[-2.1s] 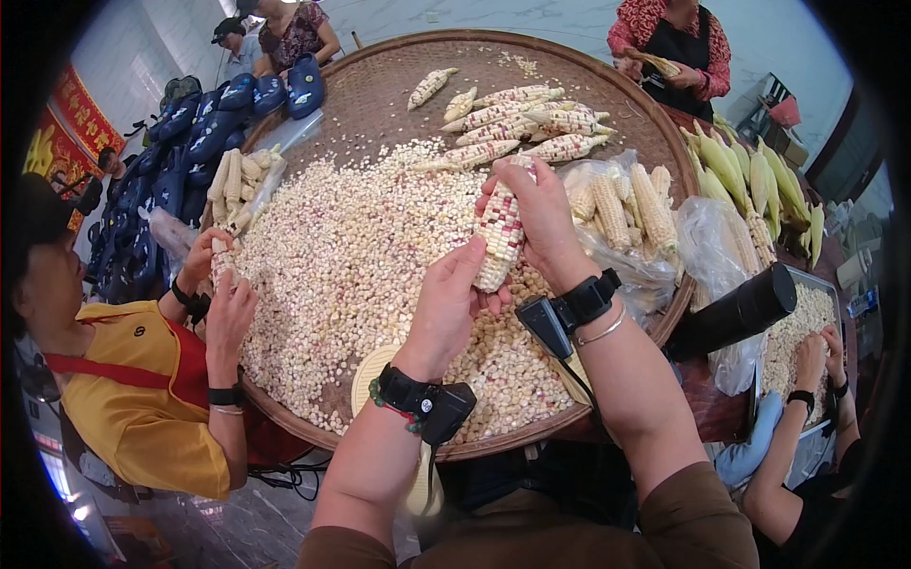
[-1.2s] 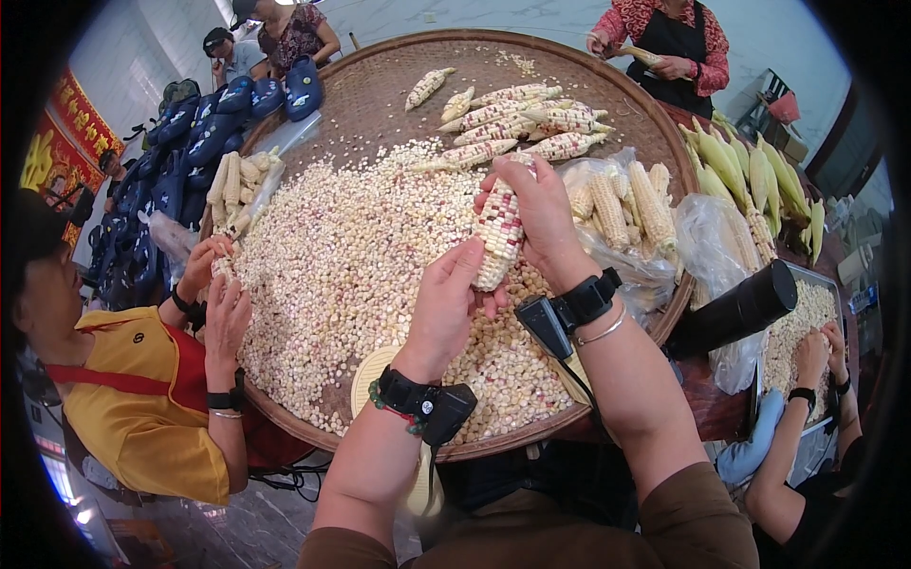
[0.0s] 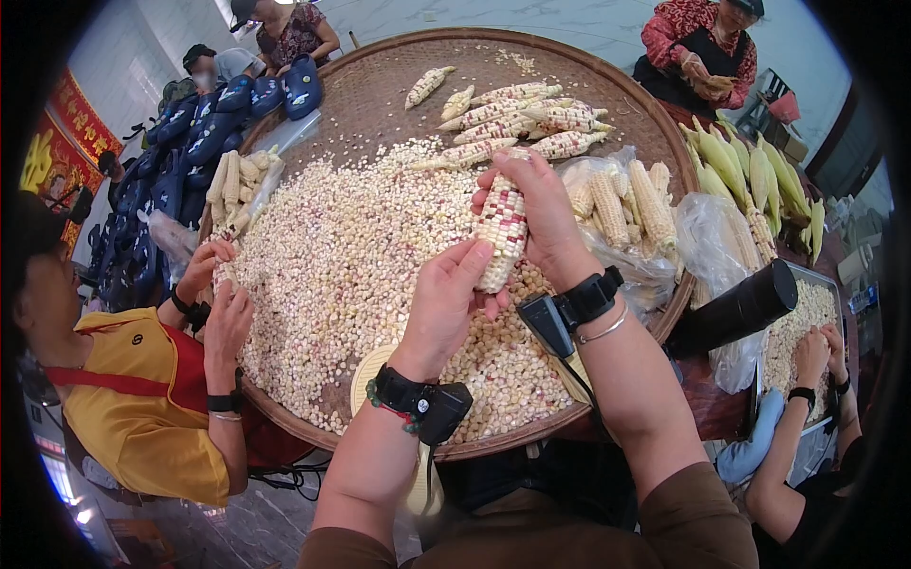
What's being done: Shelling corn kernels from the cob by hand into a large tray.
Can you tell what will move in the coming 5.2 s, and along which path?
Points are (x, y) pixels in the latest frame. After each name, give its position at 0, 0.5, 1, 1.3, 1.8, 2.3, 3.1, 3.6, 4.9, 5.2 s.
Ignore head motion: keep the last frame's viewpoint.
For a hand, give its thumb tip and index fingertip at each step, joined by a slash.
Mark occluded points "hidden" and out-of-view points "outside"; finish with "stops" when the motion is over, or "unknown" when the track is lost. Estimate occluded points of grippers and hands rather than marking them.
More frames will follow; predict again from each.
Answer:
left hand: (481, 241)/(505, 254) (445, 228)/(497, 239) (489, 247)/(500, 255) (485, 244)/(499, 253) (479, 241)/(505, 253) (474, 242)/(508, 248) (488, 246)/(502, 253) stops

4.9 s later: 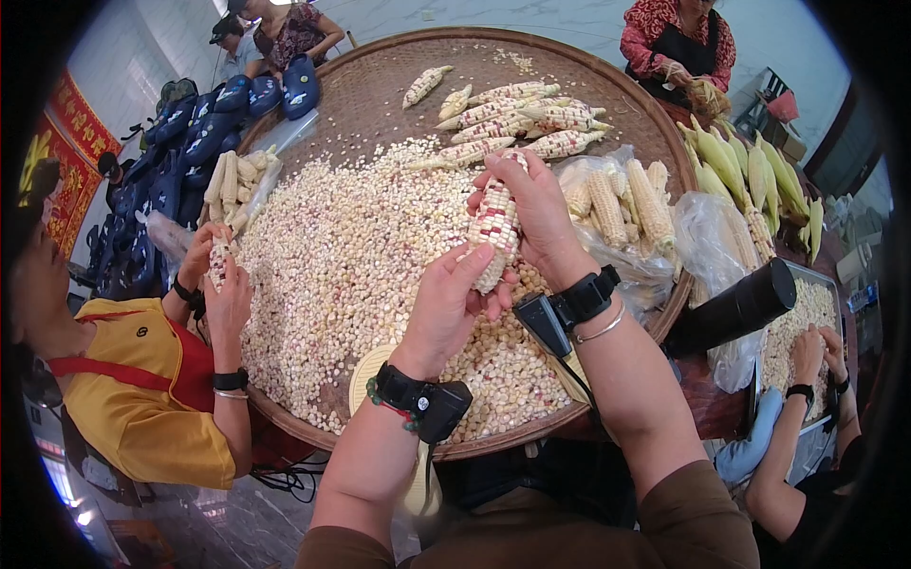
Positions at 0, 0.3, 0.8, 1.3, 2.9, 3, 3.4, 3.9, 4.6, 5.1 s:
left hand: (480, 245)/(504, 256) (480, 247)/(507, 255) (455, 237)/(502, 243) (473, 236)/(494, 254) (450, 234)/(495, 242) (447, 233)/(494, 243) (466, 237)/(494, 246) stops

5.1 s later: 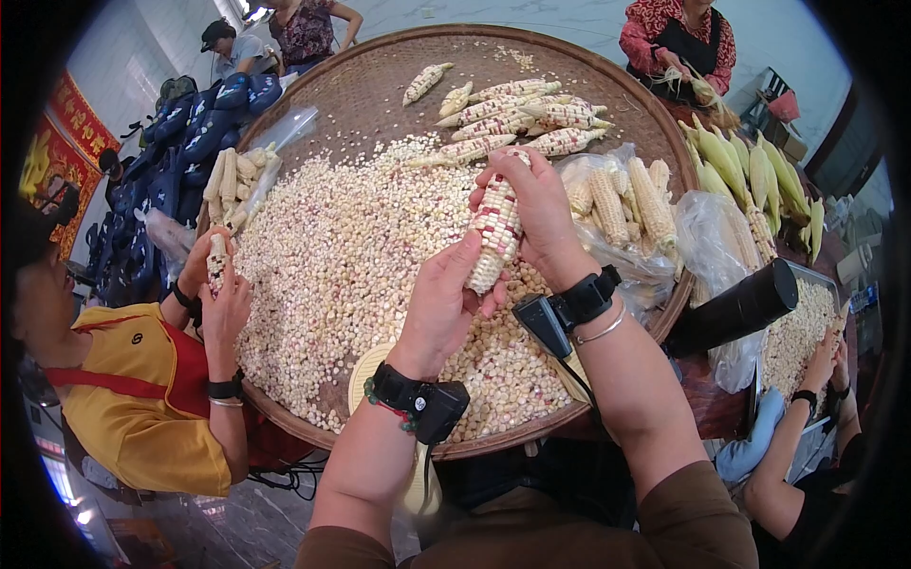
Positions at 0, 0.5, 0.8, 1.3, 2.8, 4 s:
left hand: (466, 233)/(500, 247) (468, 235)/(504, 249) (457, 232)/(501, 243) (464, 232)/(499, 247) (464, 234)/(499, 243) (483, 245)/(503, 252)

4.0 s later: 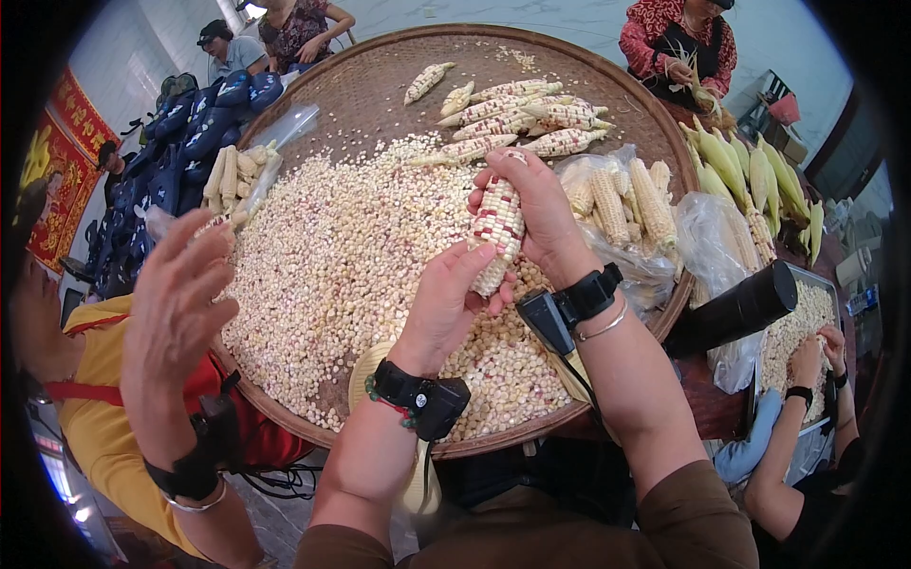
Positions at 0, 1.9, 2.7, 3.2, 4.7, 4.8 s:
left hand: (486, 244)/(505, 251) (470, 245)/(503, 248) (502, 251)/(498, 236) (491, 244)/(503, 232) (464, 228)/(505, 232) (461, 226)/(504, 235)

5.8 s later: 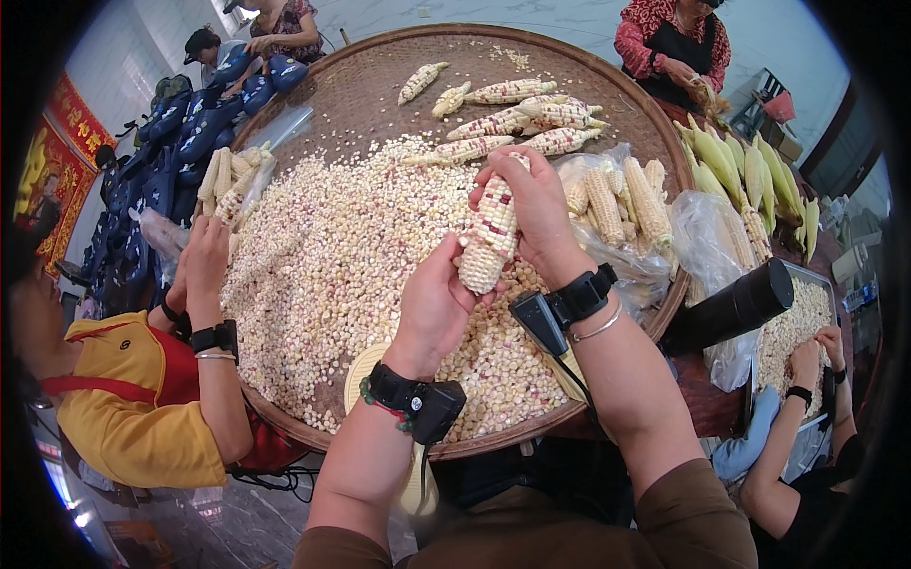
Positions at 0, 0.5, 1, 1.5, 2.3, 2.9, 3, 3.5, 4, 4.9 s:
left hand: (451, 234)/(490, 235) (477, 239)/(495, 246) (470, 240)/(494, 244) (459, 232)/(495, 238) (488, 246)/(498, 249) (490, 249)/(503, 244) (488, 247)/(502, 245) (485, 245)/(501, 251) (475, 239)/(500, 245) (470, 237)/(496, 242)

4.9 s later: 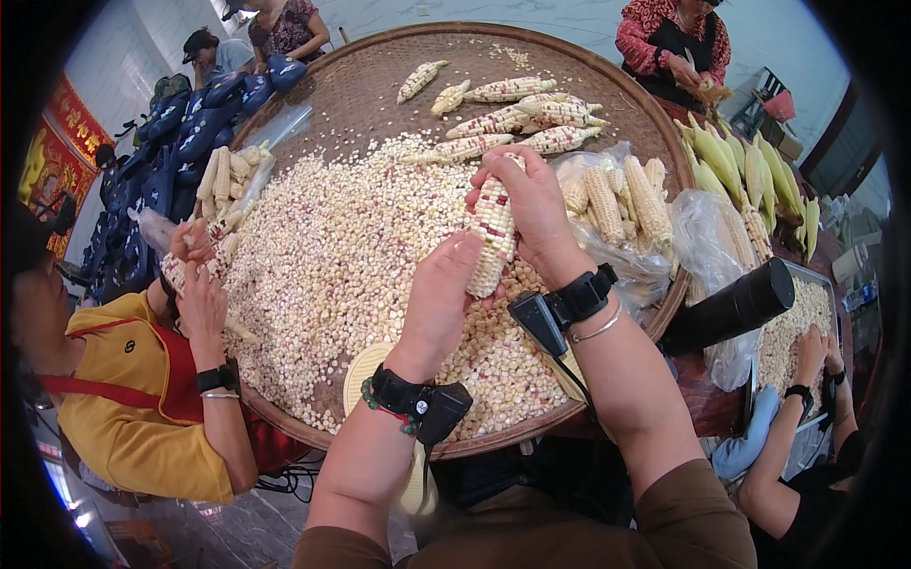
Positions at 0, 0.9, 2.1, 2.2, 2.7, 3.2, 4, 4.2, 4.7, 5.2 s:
left hand: (469, 236)/(495, 241) (477, 238)/(486, 233) (476, 236)/(498, 244) (479, 239)/(496, 246) (471, 243)/(498, 243) (442, 227)/(492, 235) (457, 237)/(496, 244) (457, 232)/(495, 239) (484, 241)/(504, 249) (455, 233)/(503, 238)

